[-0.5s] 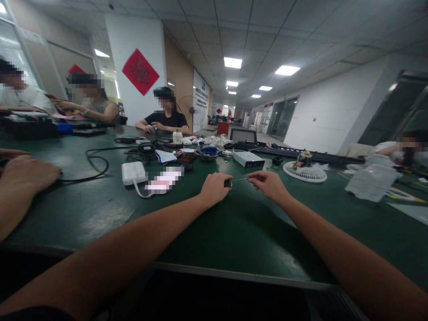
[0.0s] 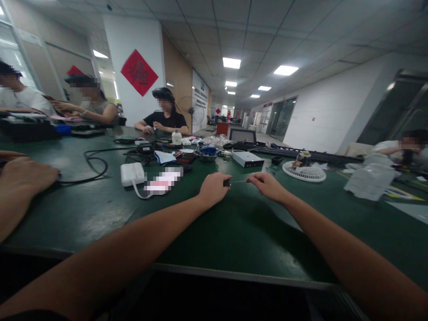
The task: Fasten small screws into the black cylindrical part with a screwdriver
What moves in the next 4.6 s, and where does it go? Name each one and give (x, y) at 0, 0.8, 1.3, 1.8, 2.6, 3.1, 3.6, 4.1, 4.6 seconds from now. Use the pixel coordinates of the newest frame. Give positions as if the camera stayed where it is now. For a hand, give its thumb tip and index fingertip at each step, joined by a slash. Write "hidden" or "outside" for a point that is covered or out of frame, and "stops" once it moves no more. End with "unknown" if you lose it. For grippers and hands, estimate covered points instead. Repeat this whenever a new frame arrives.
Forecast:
black cylindrical part: (227, 183) (228, 185) (228, 185) (229, 185) (228, 185) (228, 184) (231, 187) (234, 191) (234, 191)
red-handled screwdriver: (248, 180) (249, 180) (248, 179) (249, 182) (252, 187) (246, 189) (247, 187) stops
small round end cap: hidden hidden hidden (238, 205) (238, 205) (238, 205) (240, 195) (239, 191) hidden
left hand: (229, 187)/(232, 177) (230, 189)/(234, 179) (231, 190)/(235, 180) (231, 189)/(236, 180) (230, 190)/(233, 180) (229, 188)/(232, 180) (232, 191)/(237, 184) (239, 199)/(245, 188) (240, 200)/(245, 189)
right hand: (249, 180)/(245, 182) (251, 180)/(247, 182) (249, 180)/(246, 183) (250, 179)/(248, 185) (252, 184)/(251, 188) (238, 200)/(245, 198) (239, 196)/(242, 193) (240, 193)/(248, 190) (241, 194)/(250, 191)

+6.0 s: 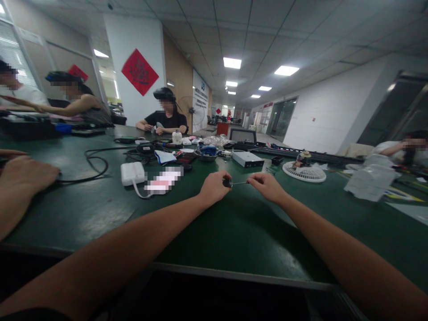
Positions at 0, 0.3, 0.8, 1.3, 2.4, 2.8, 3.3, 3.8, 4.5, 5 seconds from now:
black cylindrical part: (227, 182) (228, 183) (229, 183) (224, 177) (233, 188) (234, 187) (234, 190) (235, 190) (226, 180) (228, 182)
small round end cap: hidden hidden (237, 193) (237, 193) (239, 189) (239, 188) (240, 191) (235, 187) (229, 182) (231, 183)
left hand: (230, 189)/(231, 181) (231, 189)/(233, 181) (232, 189)/(235, 182) (229, 182)/(228, 173) (239, 197)/(242, 187) (239, 196)/(242, 186) (239, 199)/(243, 190) (240, 197)/(245, 189) (229, 188)/(230, 179) (231, 188)/(233, 180)
right hand: (248, 179)/(246, 184) (249, 180)/(248, 186) (249, 179)/(248, 186) (248, 189)/(254, 191) (242, 190)/(249, 189) (242, 189)/(254, 188) (242, 191)/(249, 189) (241, 192)/(247, 188) (250, 179)/(245, 180) (251, 179)/(246, 181)

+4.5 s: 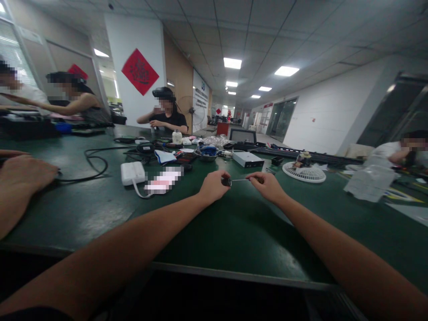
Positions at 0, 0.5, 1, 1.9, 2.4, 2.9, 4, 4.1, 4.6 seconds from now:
black cylindrical part: (226, 180) (228, 182) (228, 183) (230, 186) (229, 185) (226, 178) (233, 188) stops
small round end cap: (229, 182) (231, 183) (232, 185) (234, 189) (242, 196) (248, 192) (239, 189) stops
left hand: (229, 188)/(230, 179) (231, 188)/(233, 180) (232, 190)/(233, 181) (232, 194)/(235, 185) (232, 193)/(235, 184) (232, 182)/(230, 174) (238, 197)/(239, 188) stops
right hand: (251, 180)/(245, 180) (251, 179)/(246, 181) (250, 180)/(246, 185) (249, 183)/(246, 189) (249, 182)/(246, 187) (246, 189)/(252, 191) (241, 191)/(244, 189) (241, 191)/(244, 189) (240, 191)/(248, 191)

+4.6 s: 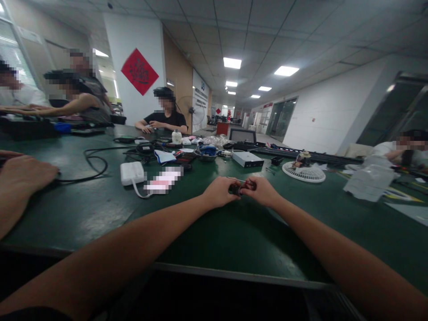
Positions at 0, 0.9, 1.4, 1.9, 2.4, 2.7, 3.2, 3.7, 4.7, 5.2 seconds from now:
black cylindrical part: (233, 189) (227, 184) (228, 188) (227, 188) (227, 188) (227, 189) (228, 189) (228, 190) (228, 189) (225, 185)
small round end cap: (239, 191) hidden hidden hidden hidden hidden hidden hidden (246, 208) (253, 210)
left hand: (240, 199)/(242, 190) (229, 188)/(230, 184) (233, 193)/(228, 191) (232, 193)/(228, 190) (232, 193)/(227, 191) (232, 193)/(227, 191) (232, 193)/(228, 192) (232, 193)/(228, 192) (232, 192)/(227, 191) (230, 188)/(225, 187)
right hand: (240, 191)/(248, 191) (247, 181)/(248, 187) (246, 183)/(249, 191) (244, 183)/(246, 191) (244, 183)/(249, 194) (243, 185)/(250, 195) (244, 186)/(252, 197) (243, 187)/(256, 197) (245, 185)/(258, 194) (250, 209)/(250, 202)

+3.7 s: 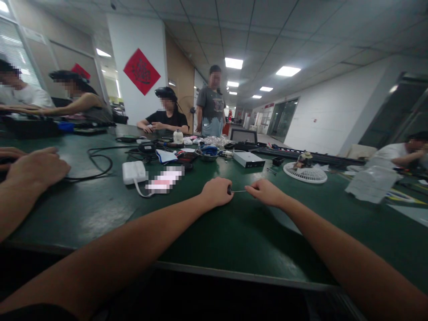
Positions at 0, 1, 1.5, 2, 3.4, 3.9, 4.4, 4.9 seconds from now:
red-handled screwdriver: (247, 190) (249, 187) (253, 188) (251, 179) stops
small round end cap: hidden (247, 208) (254, 211) (243, 193) hidden hidden (230, 182) (232, 183)
left hand: (233, 193)/(229, 192) (233, 192)/(229, 191) (231, 188)/(226, 187) (232, 193)/(233, 188) (241, 203)/(243, 196) (239, 195)/(243, 188) (228, 188)/(229, 181) (231, 189)/(233, 181)
right hand: (245, 187)/(257, 198) (246, 185)/(259, 195) (251, 209)/(251, 202) (243, 195)/(247, 191) (243, 193)/(248, 189) (245, 183)/(248, 189) (250, 186)/(244, 183) (251, 184)/(246, 184)

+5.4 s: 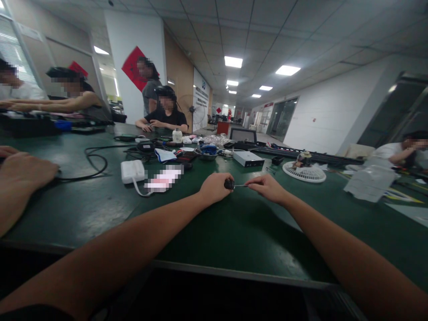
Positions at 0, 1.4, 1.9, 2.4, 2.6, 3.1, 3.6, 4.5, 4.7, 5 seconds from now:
red-handled screwdriver: (248, 184) (246, 182) (243, 184) (247, 179) (252, 175) (248, 176) (246, 176) (245, 181) stops
right hand: (249, 185)/(244, 186) (242, 193)/(241, 189) (242, 194)/(240, 192) (248, 190)/(245, 187) (247, 187)/(249, 186) (241, 188)/(243, 185) (240, 190)/(243, 187) (241, 187)/(246, 189) (247, 178)/(250, 189) (246, 182)/(248, 187)

